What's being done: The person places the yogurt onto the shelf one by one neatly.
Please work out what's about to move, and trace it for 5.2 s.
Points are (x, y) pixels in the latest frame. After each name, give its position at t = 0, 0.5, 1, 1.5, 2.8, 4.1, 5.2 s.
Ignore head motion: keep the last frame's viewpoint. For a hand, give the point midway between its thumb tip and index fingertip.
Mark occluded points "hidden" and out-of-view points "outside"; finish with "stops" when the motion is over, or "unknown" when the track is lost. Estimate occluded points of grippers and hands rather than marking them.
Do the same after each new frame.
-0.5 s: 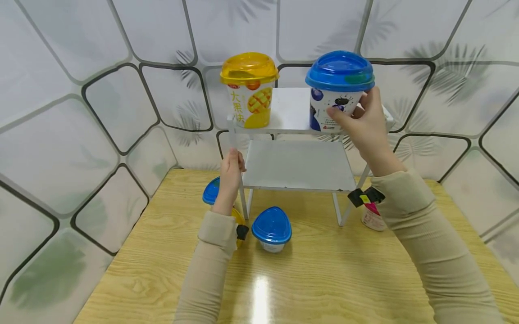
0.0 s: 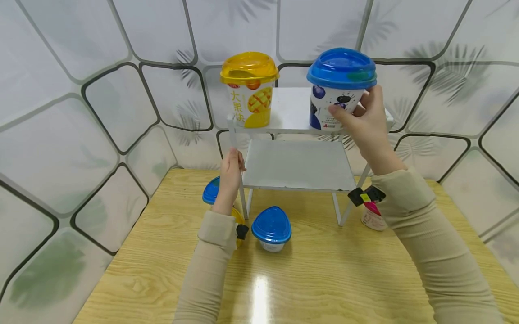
blue-lidded blackberry yogurt cup: (338, 91) (338, 89) (334, 91) (332, 92) (331, 91) (317, 91) (315, 92)
right hand: (341, 93) (341, 90) (337, 92) (334, 94) (331, 96) (322, 97) (325, 99)

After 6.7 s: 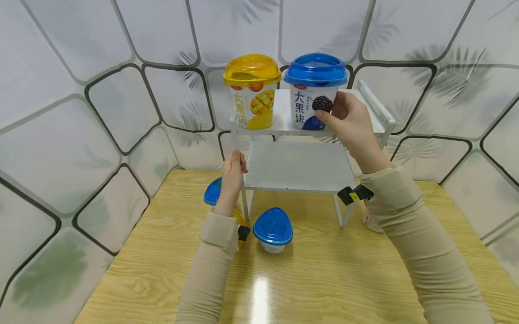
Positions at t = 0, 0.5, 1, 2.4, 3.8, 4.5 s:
pink-lidded strawberry yogurt cup: (373, 220) (373, 220) (373, 220) (373, 220) (373, 220) (380, 208)
right hand: (321, 104) (320, 104) (335, 103) (374, 169) (382, 184) (376, 192)

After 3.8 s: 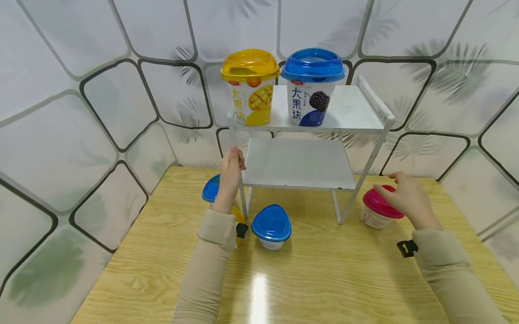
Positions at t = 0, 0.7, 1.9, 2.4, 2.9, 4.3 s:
right hand: (380, 181) (375, 189) (376, 196) (375, 195) (376, 188) (375, 198)

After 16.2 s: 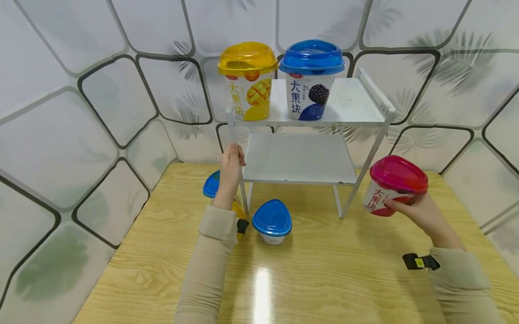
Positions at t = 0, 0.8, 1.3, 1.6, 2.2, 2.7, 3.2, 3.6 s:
pink-lidded strawberry yogurt cup: (393, 186) (403, 146) (406, 97) (399, 82) (384, 81) (378, 81) stops
right hand: (385, 188) (392, 152) (389, 106) (384, 92) (378, 83) (380, 81) (377, 81) (388, 89)

